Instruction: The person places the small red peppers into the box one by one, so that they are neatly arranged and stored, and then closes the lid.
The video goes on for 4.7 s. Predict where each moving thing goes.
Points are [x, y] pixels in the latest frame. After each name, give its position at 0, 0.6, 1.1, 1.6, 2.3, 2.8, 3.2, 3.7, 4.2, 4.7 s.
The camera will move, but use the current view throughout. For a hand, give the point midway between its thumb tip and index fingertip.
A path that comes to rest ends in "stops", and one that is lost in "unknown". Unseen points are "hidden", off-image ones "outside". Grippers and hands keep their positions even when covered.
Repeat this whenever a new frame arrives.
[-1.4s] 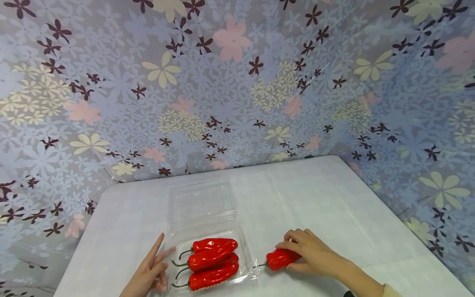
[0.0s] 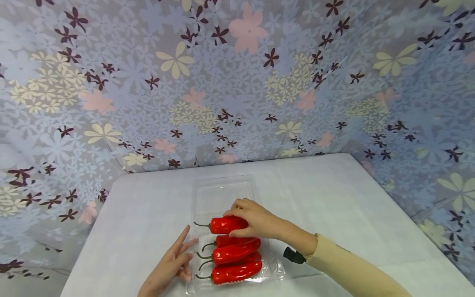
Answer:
red pepper with green stem: [229, 224] [230, 239] [231, 243] [236, 238] stops
clear plastic box with hinged lid: [230, 232] [230, 232] [230, 232] [230, 232] [230, 232] [231, 220] [236, 214] [241, 216] [251, 225] [252, 233]
right hand: [234, 225] [234, 238] [235, 244] [263, 197] [269, 212] [267, 209] [268, 205] [270, 205] [273, 207] [275, 210]

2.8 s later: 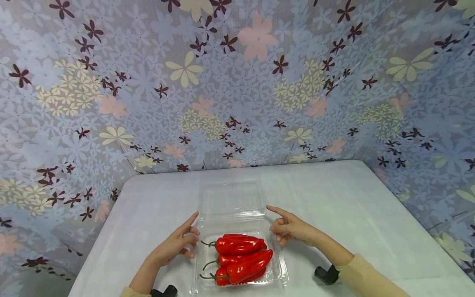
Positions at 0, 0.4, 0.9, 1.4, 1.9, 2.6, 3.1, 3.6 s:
clear plastic box with hinged lid: [235, 233] [237, 229] [239, 230] [243, 238] [243, 246] [243, 251] [240, 259] hidden
left hand: [205, 224] [205, 219] [207, 219] [208, 223] [207, 227] [206, 236] unknown
right hand: [274, 216] [275, 211] [277, 212] [280, 214] [282, 217] [288, 233] [290, 268] unknown

